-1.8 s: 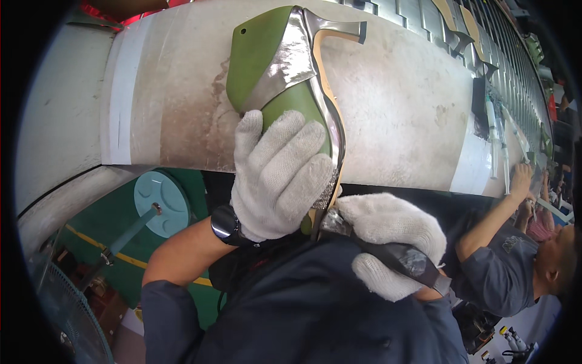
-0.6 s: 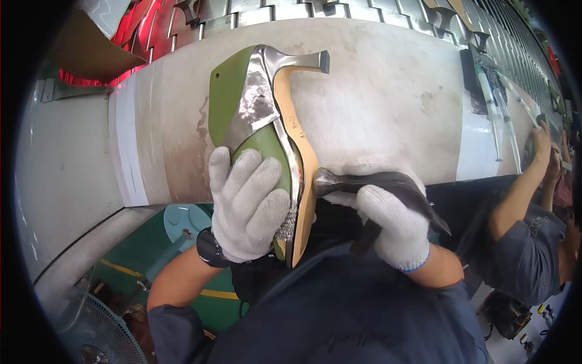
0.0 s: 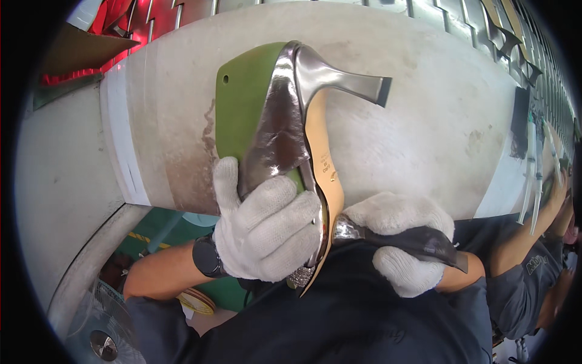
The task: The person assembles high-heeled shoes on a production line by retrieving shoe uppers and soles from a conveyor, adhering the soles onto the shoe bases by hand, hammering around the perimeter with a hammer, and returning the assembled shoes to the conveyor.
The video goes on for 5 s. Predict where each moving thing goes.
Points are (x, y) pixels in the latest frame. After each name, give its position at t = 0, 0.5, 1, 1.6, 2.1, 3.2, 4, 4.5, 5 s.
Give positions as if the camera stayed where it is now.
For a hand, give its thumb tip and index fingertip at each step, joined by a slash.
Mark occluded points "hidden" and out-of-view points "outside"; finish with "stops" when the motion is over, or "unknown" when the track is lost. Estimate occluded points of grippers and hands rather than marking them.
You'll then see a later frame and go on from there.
green-lasted silver high-heeled shoe: (282, 159) (295, 163) (300, 159) (303, 159) (310, 156) (302, 156) (321, 160) (318, 144) (328, 143)
cobbler's hammer: (405, 241) (423, 247) (408, 252) (411, 271) (429, 260) (480, 185) (425, 175) (505, 109) (450, 132)
left hand: (299, 227)/(297, 229) (297, 237)/(292, 235) (312, 215)/(305, 219) (305, 215)/(304, 211) (314, 216)/(313, 219) (291, 180)/(289, 139) (302, 182)/(309, 124) (309, 191)/(296, 109) (314, 185)/(307, 104)
right hand: (371, 250)/(374, 215) (378, 255)/(368, 231) (379, 267)/(372, 227) (369, 299)/(367, 242) (371, 280)/(367, 236) (549, 187)/(478, 127) (444, 169)/(394, 123) (547, 82)/(477, 43) (472, 85)/(415, 65)

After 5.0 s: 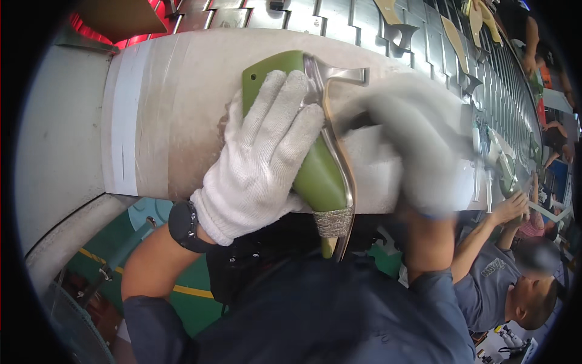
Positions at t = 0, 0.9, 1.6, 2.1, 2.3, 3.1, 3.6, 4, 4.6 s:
green-lasted silver high-heeled shoe: (314, 153) (321, 154) (327, 159) (345, 162) (344, 188) (473, 50) (468, 58) stops
cobbler's hammer: (414, 132) (445, 216) (427, 230) (427, 155) stops
tan sole with heel: (457, 50) (457, 50) (457, 50) (457, 50) (457, 50) (463, 54) (465, 56) (487, 40) outside
left hand: (300, 187)/(324, 106) (330, 177)/(367, 162) (336, 183)/(373, 161) (348, 170)/(392, 148) (372, 194)/(386, 98) (330, 191)/(344, 156) (328, 192)/(332, 163) (327, 184)/(318, 167) (311, 182)/(306, 167)
right hand: (428, 96)/(396, 87) (476, 218)/(448, 202) (428, 236)/(402, 207) (434, 166)/(440, 144) (427, 187)/(441, 163) (479, 56)/(472, 55) (471, 78)/(476, 76) (489, 42)/(491, 43) (455, 2)/outside

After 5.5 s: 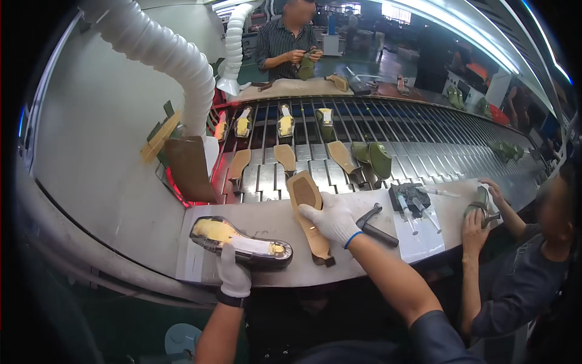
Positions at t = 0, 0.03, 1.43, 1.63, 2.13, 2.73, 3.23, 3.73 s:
tan sole with heel: (310, 214) (311, 216) (340, 271) (343, 283) (329, 278) (293, 266) (299, 272) (302, 274)
shoe upper on green last: (241, 243) (240, 242) (241, 251) (255, 237) (274, 240) (273, 250) (278, 255) (287, 258)
left hand: (242, 247)/(233, 227) (235, 246)/(231, 226) (228, 241)/(239, 225) (257, 241)/(257, 215) (268, 227)/(263, 190) (300, 284)/(288, 215) (299, 276)/(294, 225) (268, 248)/(301, 220)
right hand: (303, 208)/(315, 199) (307, 208)/(319, 197) (366, 288)/(360, 285) (345, 295)/(338, 293) (322, 291)/(312, 291) (298, 285)/(287, 287) (302, 295)/(296, 300) (310, 287)/(306, 296)

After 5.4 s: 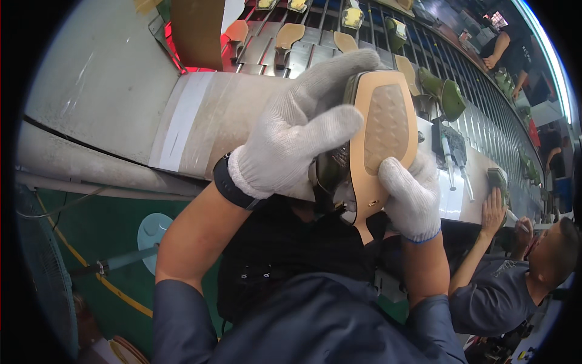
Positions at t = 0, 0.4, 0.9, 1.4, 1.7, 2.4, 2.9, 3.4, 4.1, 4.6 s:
tan sole with heel: (380, 150) (317, 186) (269, 224) (266, 223) (352, 210) (334, 192) (332, 194) (331, 197) (319, 181) (342, 182)
shoe upper on green last: (338, 155) (301, 146) (287, 185) (293, 181) (363, 184) (313, 191) (315, 183) (315, 184) (303, 176) (320, 175)
left hand: (355, 98)/(373, 59) (272, 100)/(305, 88) (241, 146)/(250, 139) (255, 160)/(251, 139) (338, 125)/(348, 129) (327, 113)/(336, 120) (303, 85)/(341, 121) (320, 90)/(346, 124) (314, 96)/(325, 104) (354, 100)/(357, 107)
right hand: (381, 159)/(357, 144) (333, 217)/(328, 219) (286, 240)/(297, 235) (286, 228)/(303, 230) (333, 212)/(361, 112) (347, 195)/(362, 157) (338, 175)/(342, 153) (333, 170)/(341, 150) (360, 136)/(352, 129) (349, 124)/(357, 126)

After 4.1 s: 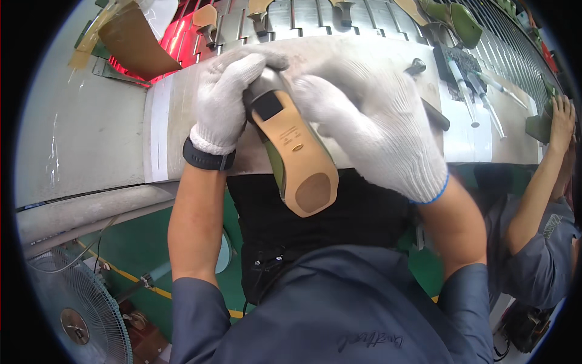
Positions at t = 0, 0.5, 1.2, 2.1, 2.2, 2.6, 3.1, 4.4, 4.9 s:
tan sole with heel: (296, 150) (324, 143) (332, 140) (337, 138) (336, 137) (266, 122) (279, 151) (283, 153) (286, 152)
shoe upper on green last: (275, 150) (296, 143) (301, 139) (306, 140) (303, 138) (260, 113) (268, 133) stops
left hand: (252, 58)/(275, 60) (303, 43)/(316, 49) (313, 64)/(316, 44) (321, 60)/(319, 44) (328, 60)/(324, 46) (251, 131)/(213, 102) (281, 177)/(249, 131) (291, 174)/(259, 137) (295, 175)/(265, 140)
right hand: (303, 84)/(300, 78) (304, 72)/(322, 71) (304, 99)/(315, 73) (318, 120)/(336, 95) (314, 115)/(329, 92) (285, 123)/(287, 83) (291, 156)/(265, 105) (287, 159)/(291, 141) (289, 160)/(287, 138)

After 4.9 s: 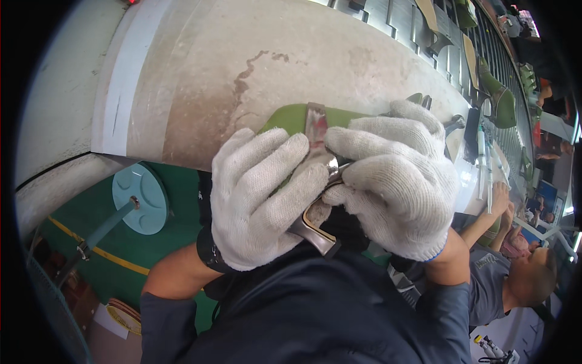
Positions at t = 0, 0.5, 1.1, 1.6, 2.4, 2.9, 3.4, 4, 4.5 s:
cobbler's hammer: (451, 129) (451, 129) (451, 129) (451, 129) (425, 190) (496, 125) (503, 116) (457, 161) (419, 213)
tan sole with heel: (335, 182) (334, 180) (341, 174) (348, 145) (381, 125) (389, 121) (391, 124) (367, 132) (368, 127)
shoe upper on green last: (318, 141) (318, 143) (324, 131) (335, 113) (352, 116) (370, 113) (375, 115) (350, 122) (348, 120)
left hand: (323, 200)/(318, 160) (327, 194)/(320, 157) (330, 190)/(324, 151) (338, 201)/(327, 121) (350, 140)/(361, 55) (398, 90)/(396, 56) (401, 87)/(401, 60) (361, 95)/(400, 76) (367, 90)/(373, 80)
right hand: (334, 192)/(356, 176) (347, 174)/(357, 137) (333, 191)/(333, 131) (361, 147)/(385, 96) (411, 168)/(420, 146) (486, 96)/(461, 80) (454, 95)/(450, 74) (427, 146)/(405, 113) (378, 177)/(408, 162)

